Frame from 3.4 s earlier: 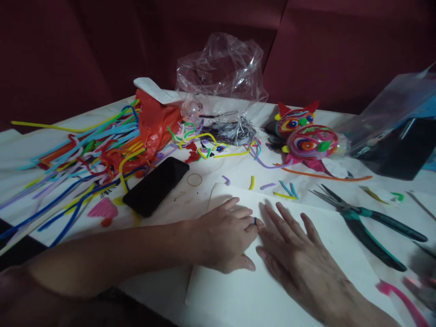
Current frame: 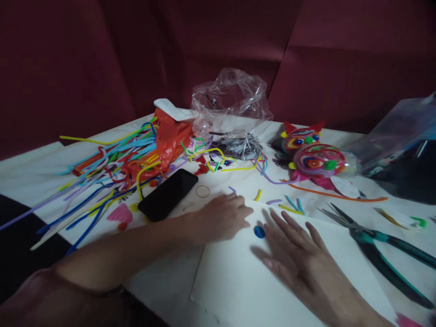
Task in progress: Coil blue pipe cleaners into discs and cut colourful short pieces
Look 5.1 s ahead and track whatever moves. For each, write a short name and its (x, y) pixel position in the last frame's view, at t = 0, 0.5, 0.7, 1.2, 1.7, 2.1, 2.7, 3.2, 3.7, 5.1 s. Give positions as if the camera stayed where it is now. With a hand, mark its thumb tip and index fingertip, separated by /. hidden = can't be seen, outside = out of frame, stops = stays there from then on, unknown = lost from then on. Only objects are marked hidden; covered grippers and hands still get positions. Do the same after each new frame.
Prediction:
short purple pipe cleaner piece: (233, 190) (234, 194) (241, 188) (254, 223) (253, 227) (253, 228) (254, 226) stops
left hand: (247, 226)/(247, 217) (231, 188)/(231, 193) (232, 187)/(234, 189) (248, 220)/(250, 226) (249, 228)/(250, 229) (255, 230)/(252, 231) (257, 233)/(261, 226) (257, 234)/(260, 229) (257, 234)/(261, 230) (256, 232)/(256, 225)
right hand: (265, 255)/(262, 223) (294, 240)/(284, 223) (296, 240)/(283, 224) (285, 245)/(273, 228) (268, 246)/(262, 222) (272, 249)/(261, 230) (267, 251)/(258, 234) (267, 250)/(258, 234) (268, 251)/(258, 236) (270, 251)/(261, 236)

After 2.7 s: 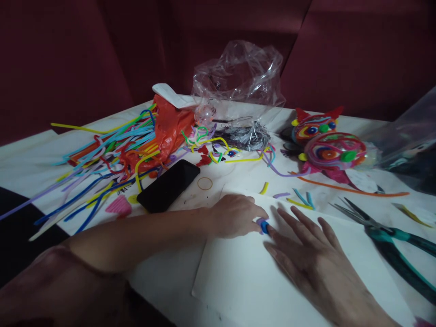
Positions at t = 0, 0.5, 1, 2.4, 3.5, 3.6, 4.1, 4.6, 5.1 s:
short purple pipe cleaner piece: (260, 222) (260, 221) (260, 221) (260, 219) (252, 217) (251, 225) (280, 234) (281, 240) (281, 231)
left hand: (262, 228)/(266, 221) (262, 229)/(266, 224) (263, 229)/(267, 225) (262, 227)/(261, 220) (256, 231)/(255, 218) (254, 226)/(257, 218) (285, 228)/(279, 221) (289, 239)/(281, 235) (273, 234)/(279, 236)
right hand: (274, 248)/(263, 230) (273, 247)/(263, 229) (274, 248)/(264, 231) (276, 248)/(266, 232) (276, 249)/(266, 233) (275, 249)/(266, 232) (283, 250)/(287, 265) (291, 257)/(278, 258) (288, 256)/(280, 251)

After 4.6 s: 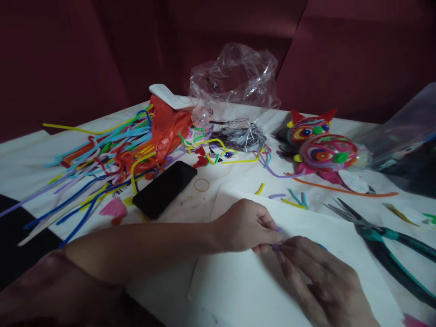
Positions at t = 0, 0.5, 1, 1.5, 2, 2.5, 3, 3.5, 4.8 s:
short purple pipe cleaner piece: (277, 242) (276, 233) (278, 228) (271, 225) (271, 231) (273, 231) (274, 228) (270, 223) (268, 234)
left hand: (284, 240)/(277, 236) (269, 235)/(275, 237) (273, 229)/(281, 229) (266, 224)/(273, 225) (265, 227)/(274, 217) (271, 236)/(280, 226) (266, 232)/(275, 225) (269, 222)/(269, 212) (265, 240)/(278, 220)
right hand: (286, 259)/(273, 259) (284, 258)/(275, 253) (286, 241)/(279, 240) (277, 240)/(269, 239) (285, 237)/(277, 222) (283, 236)/(277, 236) (284, 232)/(278, 233) (278, 239)/(282, 229) (275, 237)/(272, 240)

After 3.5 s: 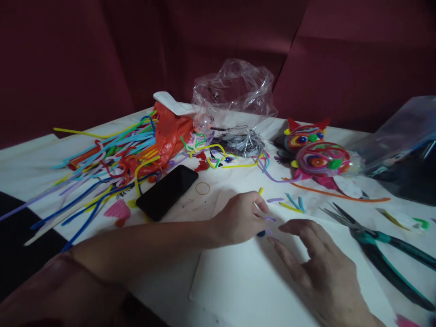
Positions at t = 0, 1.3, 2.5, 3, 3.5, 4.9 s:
short purple pipe cleaner piece: (268, 224) (267, 235) (270, 228) (266, 235) (259, 221) hidden
left hand: (268, 224)/(268, 214) (264, 241)/(276, 222) (262, 233)/(257, 239) (272, 227)/(265, 229) (257, 220)/(259, 219) (258, 231)/(253, 232)
right hand: (276, 240)/(280, 231) (273, 238)/(271, 241) (280, 236)/(279, 240) (280, 233)/(279, 240) (279, 231)/(277, 230) (272, 236)/(265, 235)

